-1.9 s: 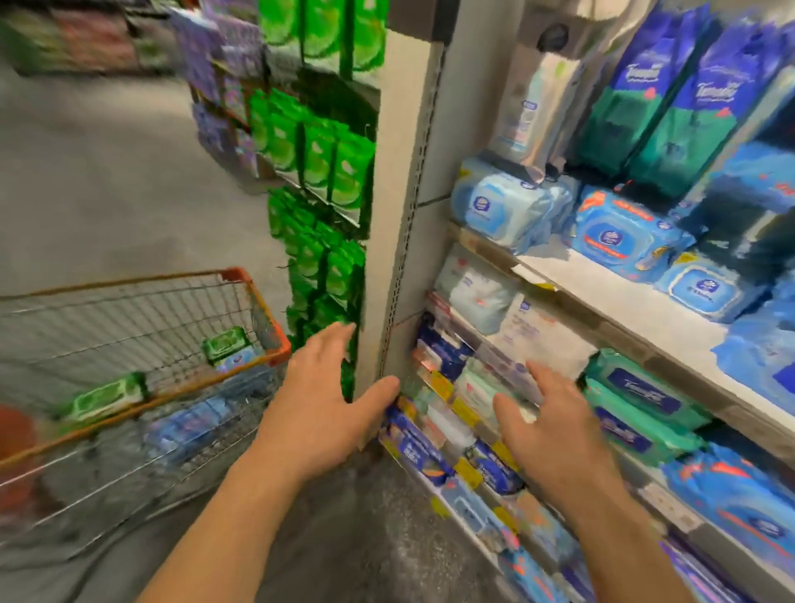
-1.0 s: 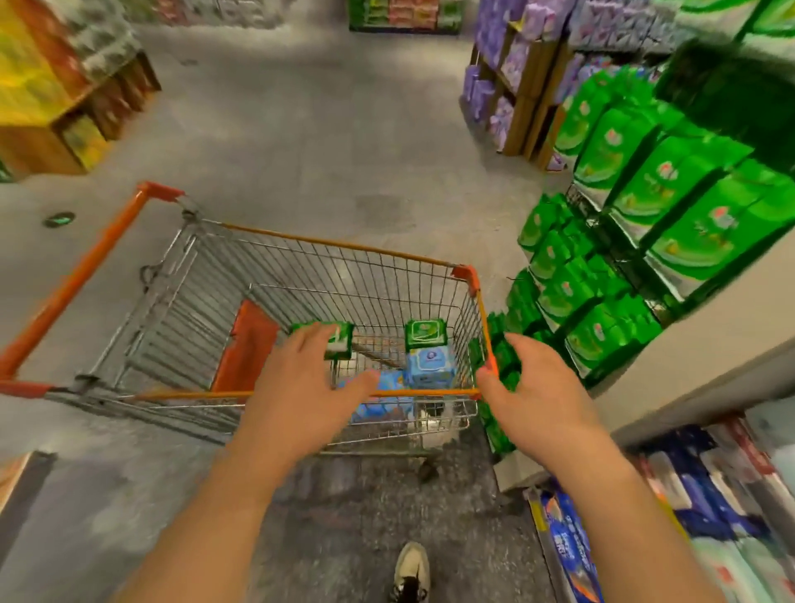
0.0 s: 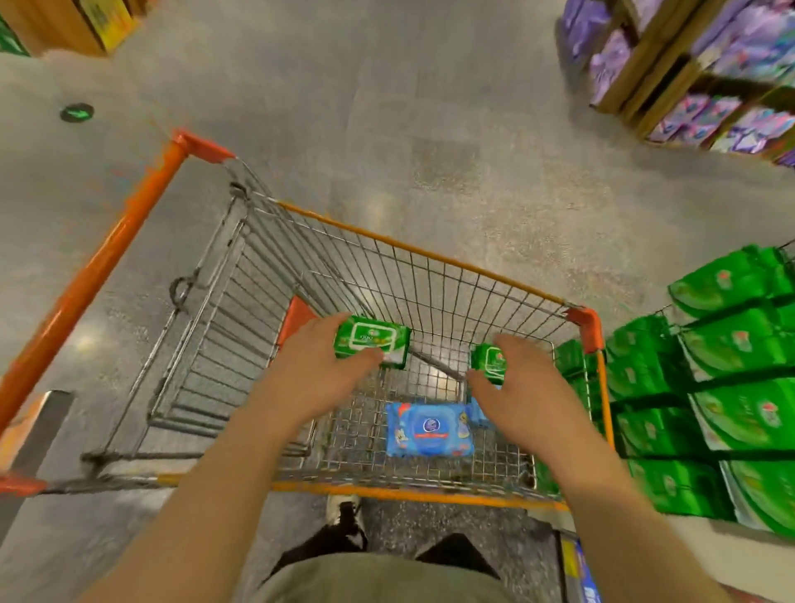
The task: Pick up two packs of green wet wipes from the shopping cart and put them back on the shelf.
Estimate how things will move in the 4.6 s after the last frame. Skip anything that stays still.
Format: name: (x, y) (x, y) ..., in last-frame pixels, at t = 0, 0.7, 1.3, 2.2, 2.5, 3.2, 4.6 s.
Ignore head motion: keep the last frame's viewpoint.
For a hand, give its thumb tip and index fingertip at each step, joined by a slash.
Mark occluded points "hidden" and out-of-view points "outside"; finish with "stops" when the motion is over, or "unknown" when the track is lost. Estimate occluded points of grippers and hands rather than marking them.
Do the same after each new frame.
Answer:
large green wet wipe packs: (374, 341) (374, 341) (376, 346) (646, 384) outside hidden hidden
left hand: (383, 346)/(356, 310) (349, 355)/(350, 362) (357, 342)/(334, 347) (605, 361)/(574, 334) outside unknown
right hand: (468, 369)/(494, 333) (416, 357)/(424, 353) (391, 347)/(403, 344) (722, 404)/(739, 394) outside unknown

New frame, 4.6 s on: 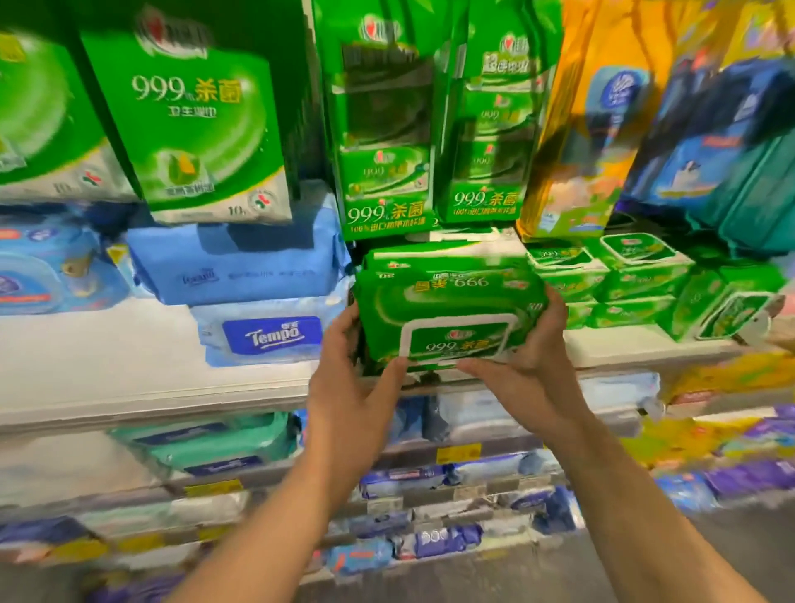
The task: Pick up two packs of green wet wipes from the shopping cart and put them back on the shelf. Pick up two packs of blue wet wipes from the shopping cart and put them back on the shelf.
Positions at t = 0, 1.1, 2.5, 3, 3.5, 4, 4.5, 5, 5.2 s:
large green wet wipe packs: (450, 320) (465, 331) hidden hidden hidden hidden hidden hidden hidden
left hand: (398, 360)/(364, 308) (413, 378)/(380, 319) unknown
right hand: (452, 361)/(534, 276) (489, 356)/(544, 304) unknown

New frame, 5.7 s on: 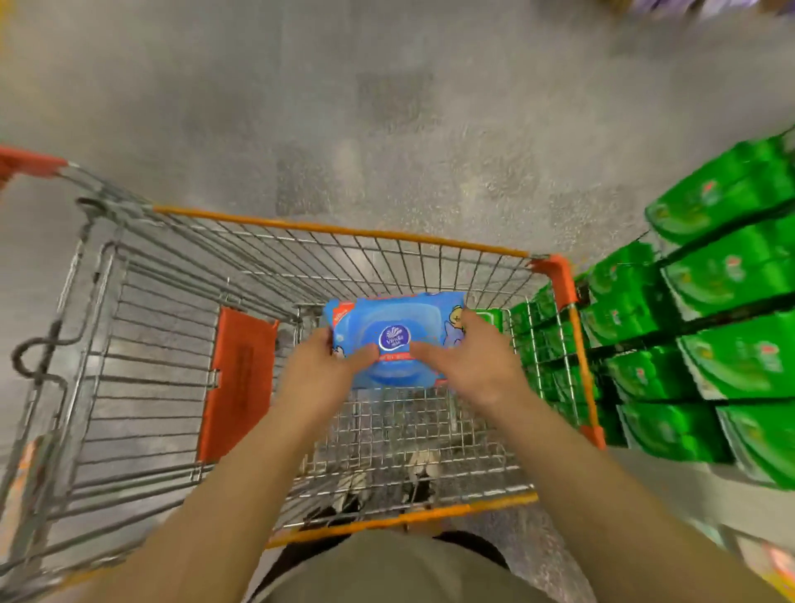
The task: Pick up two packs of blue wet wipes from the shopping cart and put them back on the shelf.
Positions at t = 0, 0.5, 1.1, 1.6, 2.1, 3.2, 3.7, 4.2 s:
blue wet wipe packs with red labels: (395, 339) (590, 414) hidden hidden hidden hidden hidden hidden
left hand: (381, 347)/(366, 339) (565, 398)/(525, 364) unknown
right hand: (403, 344)/(433, 328) (643, 452)/(672, 468) unknown

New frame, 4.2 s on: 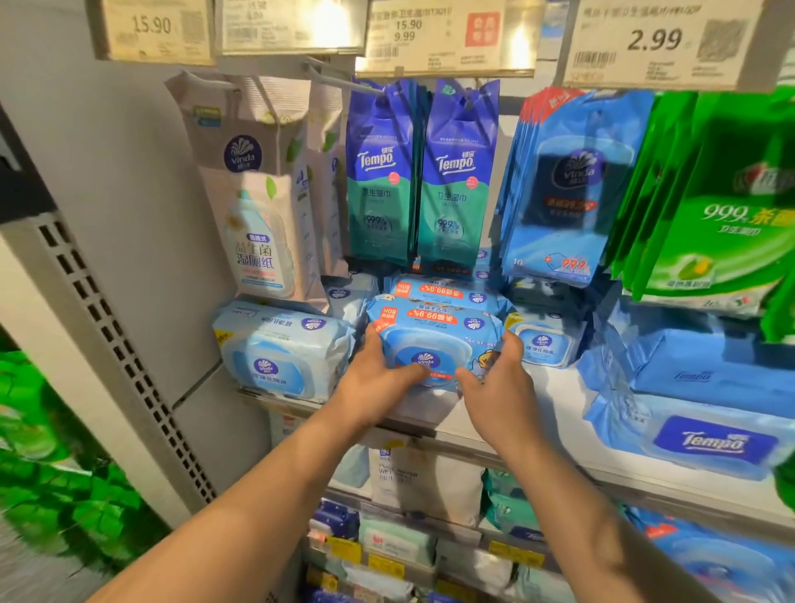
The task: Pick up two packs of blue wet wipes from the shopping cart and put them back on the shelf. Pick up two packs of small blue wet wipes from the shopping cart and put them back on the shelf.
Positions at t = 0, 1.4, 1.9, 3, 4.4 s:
left hand: (427, 373)/(403, 326) outside outside outside outside
right hand: (461, 373)/(488, 341) outside outside outside outside

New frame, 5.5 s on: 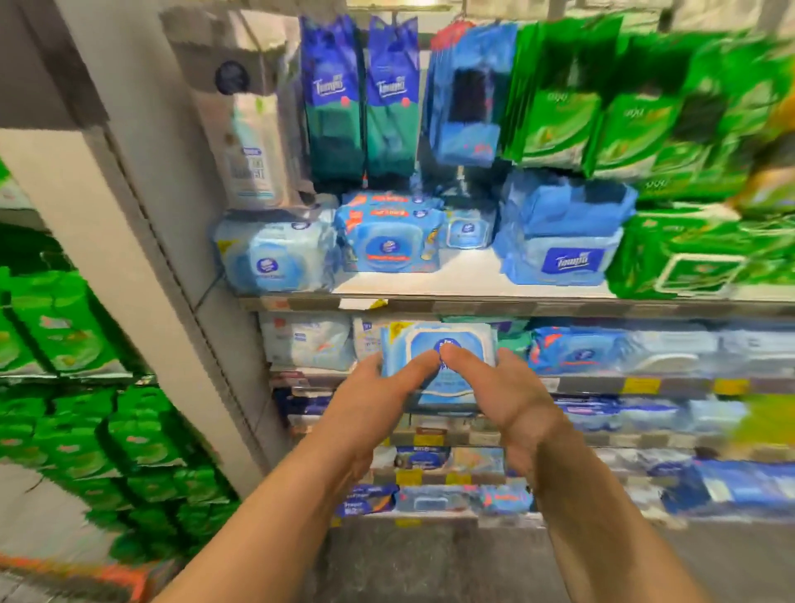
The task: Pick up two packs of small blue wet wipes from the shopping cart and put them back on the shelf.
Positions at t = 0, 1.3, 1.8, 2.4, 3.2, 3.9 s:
small light blue wet wipe packs: (440, 361) (481, 251) (478, 253) (473, 241) (473, 237) (465, 238)
left hand: (439, 349)/(425, 365) (478, 267)/(471, 245) (474, 269)/(463, 237) (456, 256)/(451, 249) (465, 255)/(462, 260) (458, 261)/(447, 260)
right hand: (441, 339)/(453, 350) (483, 258)/(496, 235) (475, 271)/(499, 237) (474, 260)/(501, 231) (474, 255)/(483, 266) (478, 277)/(485, 279)

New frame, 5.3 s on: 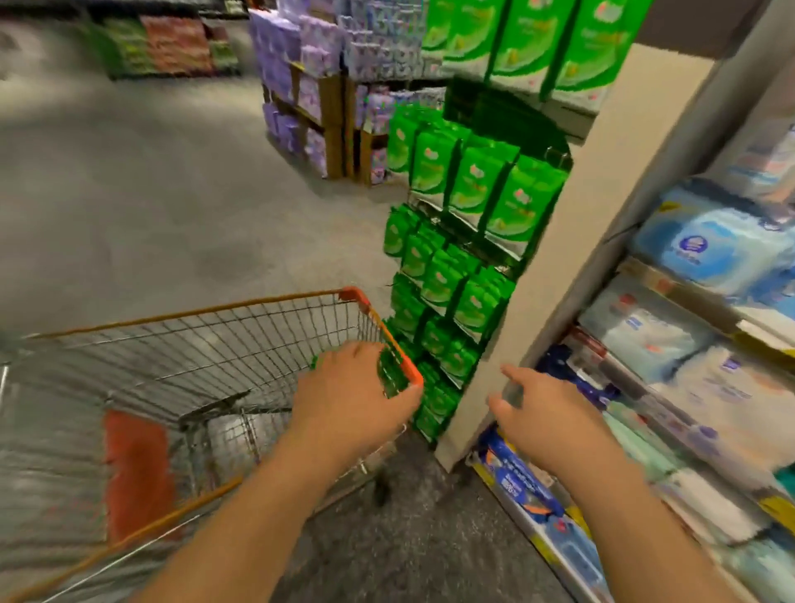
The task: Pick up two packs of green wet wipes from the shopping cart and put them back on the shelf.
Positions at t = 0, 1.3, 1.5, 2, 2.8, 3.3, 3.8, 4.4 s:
small green wet wipe packs: hidden (327, 353) (329, 358) (326, 361) (285, 272) (441, 261) outside outside
left hand: (425, 380)/(384, 339) (312, 362)/(312, 377) (318, 345)/(308, 377) (319, 358)/(318, 380) (273, 266)/(276, 288) (431, 247)/(427, 268) outside outside
right hand: (481, 387)/(494, 354) (328, 352)/(348, 345) (326, 355)/(352, 346) (321, 354)/(344, 352) (292, 264)/(301, 269) (453, 248)/(464, 257) outside outside

